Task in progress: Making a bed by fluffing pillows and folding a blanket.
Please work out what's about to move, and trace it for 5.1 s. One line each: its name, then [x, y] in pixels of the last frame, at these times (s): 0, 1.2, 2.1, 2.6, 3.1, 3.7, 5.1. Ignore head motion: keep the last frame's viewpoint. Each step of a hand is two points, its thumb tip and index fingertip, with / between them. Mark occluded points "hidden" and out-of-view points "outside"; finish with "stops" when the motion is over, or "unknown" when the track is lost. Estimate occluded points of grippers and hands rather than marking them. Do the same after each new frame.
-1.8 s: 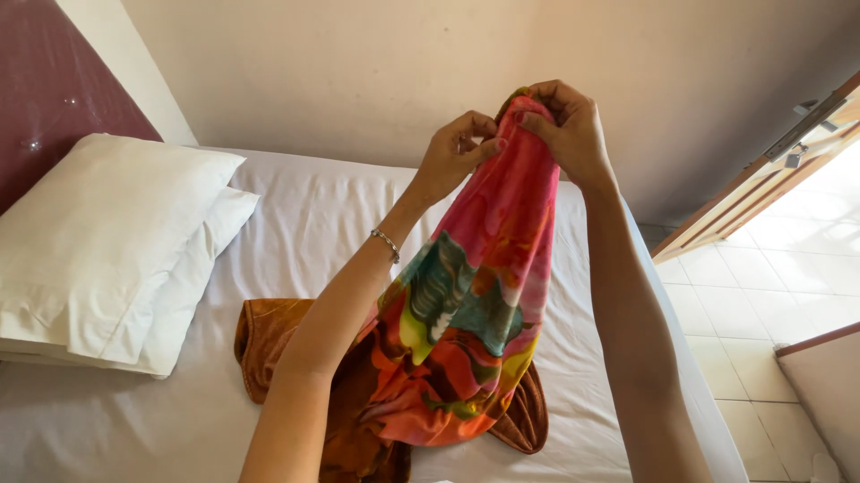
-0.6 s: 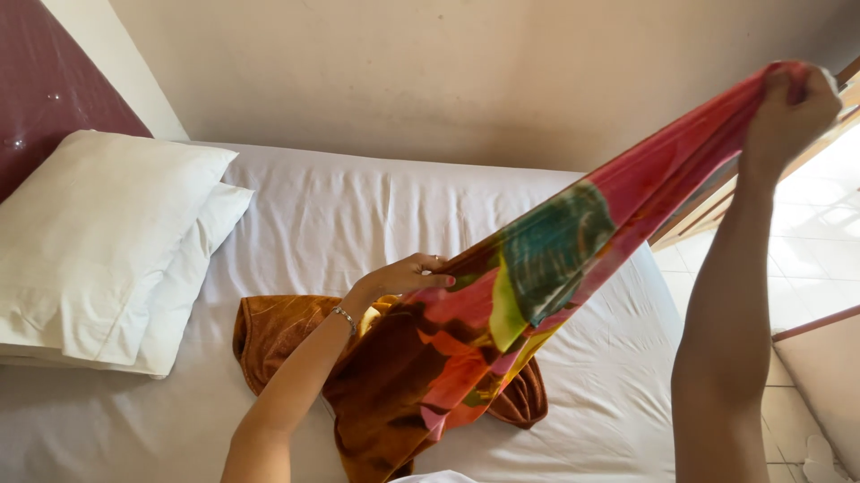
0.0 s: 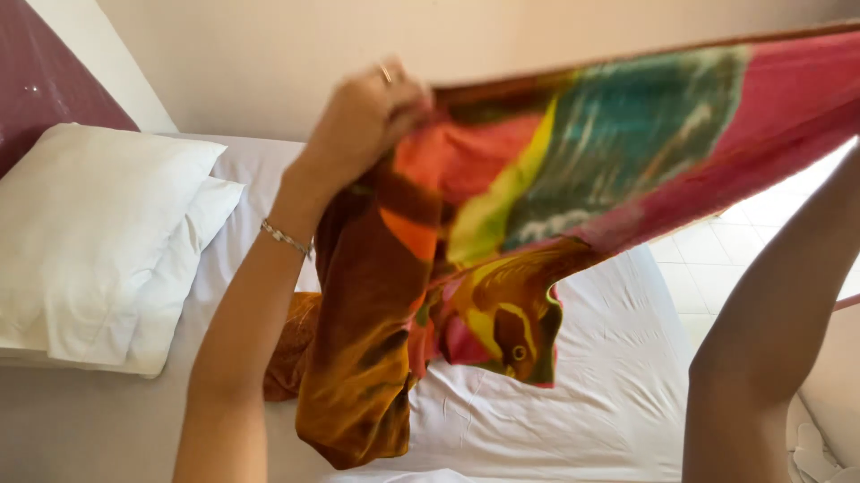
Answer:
brown and pink floral blanket: [430, 255] [433, 343] [408, 343] [423, 336] [448, 326] [480, 307] [505, 307]
left hand: [423, 111]/[419, 102] [465, 246]/[461, 240] [465, 225]/[451, 225] [469, 241]/[462, 245] [531, 200]/[527, 187] [479, 260]/[463, 256] [473, 281]/[489, 278]
right hand: [854, 63]/[841, 55] [606, 124]/[609, 116] [458, 240]/[459, 244] [495, 201]/[504, 206] [553, 151]/[564, 160] [686, 97]/[687, 117] [750, 78]/[749, 122]

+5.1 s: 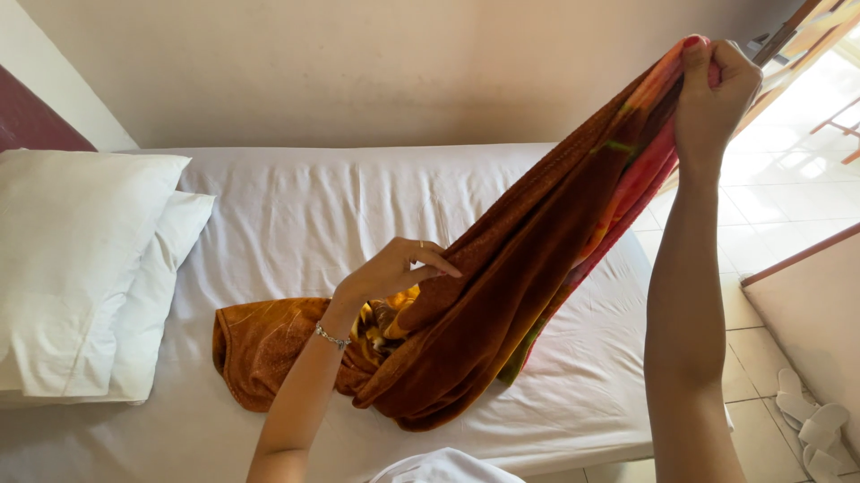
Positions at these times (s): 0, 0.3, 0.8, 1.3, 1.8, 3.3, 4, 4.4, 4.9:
brown and pink floral blanket: [477, 295] [469, 290] [466, 304] [463, 320] [469, 318] [436, 276] [430, 280] [425, 271] [403, 305]
left hand: [442, 273]/[459, 267] [436, 232]/[436, 223] [490, 252]/[475, 240] [481, 283]/[466, 279] [471, 298]/[461, 299] [372, 236]/[368, 234] [355, 254]/[355, 246] [337, 215]/[333, 210] [435, 201]/[422, 198]
right hand: [694, 38]/[697, 83] [661, 38]/[671, 85] [603, 62]/[606, 82] [617, 85]/[629, 119] [612, 79]/[625, 113] [646, 129]/[646, 158] [646, 130]/[644, 160] [629, 120]/[632, 146] [432, 217]/[427, 215]

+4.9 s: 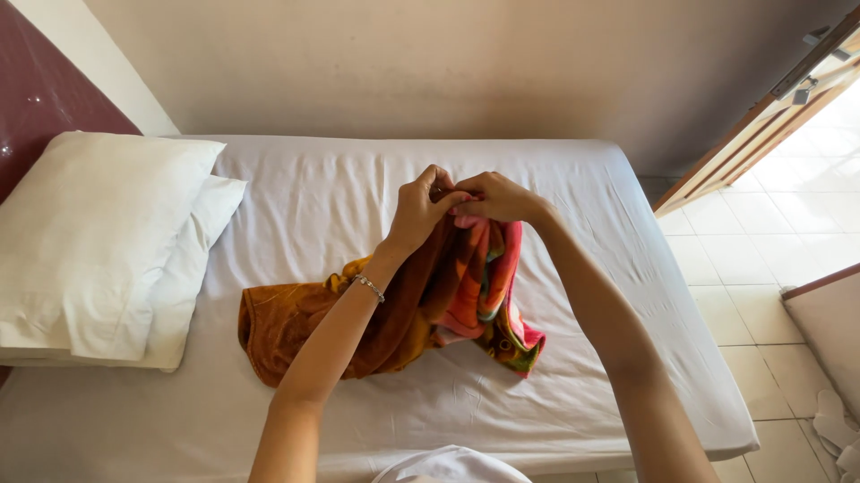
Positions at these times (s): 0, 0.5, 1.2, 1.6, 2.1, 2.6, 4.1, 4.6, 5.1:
brown and pink floral blanket: [423, 295] [424, 289] [460, 272] [468, 266] [467, 251] [478, 268] [443, 228] [446, 252] [444, 257]
left hand: [463, 192]/[450, 188] [462, 227]/[452, 212] [458, 244]/[457, 239] [449, 237]/[443, 227] [390, 224]/[380, 204] [456, 249]/[470, 249] [292, 134]/[287, 125] [343, 205]/[337, 190] [352, 209]/[352, 196]
right hand: [458, 208]/[453, 205] [488, 178]/[492, 179] [583, 84]/[581, 84] [579, 80]/[578, 81] [611, 62]/[615, 59] [624, 49]/[623, 54] [673, 82]/[676, 86] [654, 135]/[659, 142] [655, 145]/[646, 156]

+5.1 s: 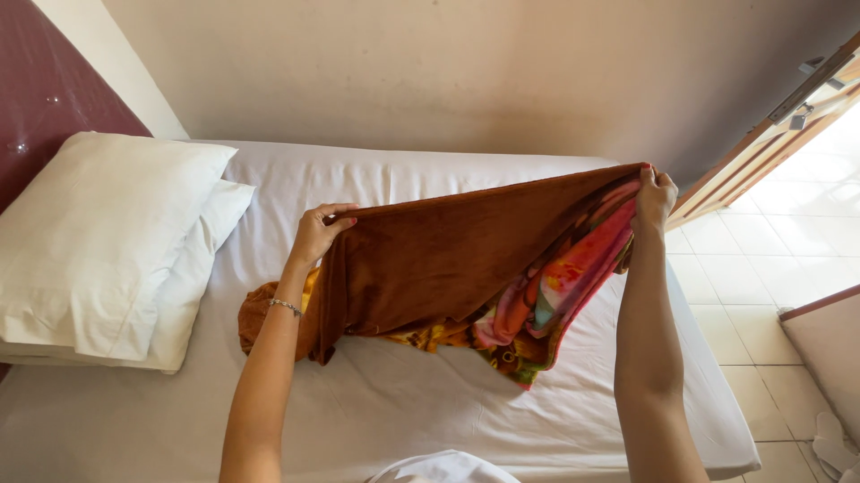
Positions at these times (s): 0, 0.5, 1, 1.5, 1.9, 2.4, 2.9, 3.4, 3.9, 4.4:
brown and pink floral blanket: [443, 268] [433, 279] [411, 311] [417, 299] [432, 289] [443, 296] [446, 300] stops
left hand: [354, 221]/[355, 208] [386, 197]/[382, 203] [453, 234]/[429, 229] [454, 246]/[443, 238] [423, 248]/[436, 242] [443, 256]/[450, 246] [461, 272]/[450, 254] [432, 290]/[425, 275] [446, 289]/[437, 285] [432, 305]/[439, 296]
right hand: [648, 163]/[639, 174] [561, 165]/[561, 162] [440, 255]/[445, 256] [472, 219]/[475, 221] [536, 170]/[529, 178] [531, 170]/[523, 180] [514, 176]/[506, 186] [524, 182]/[516, 193] [528, 178]/[521, 188] [538, 171]/[528, 178]

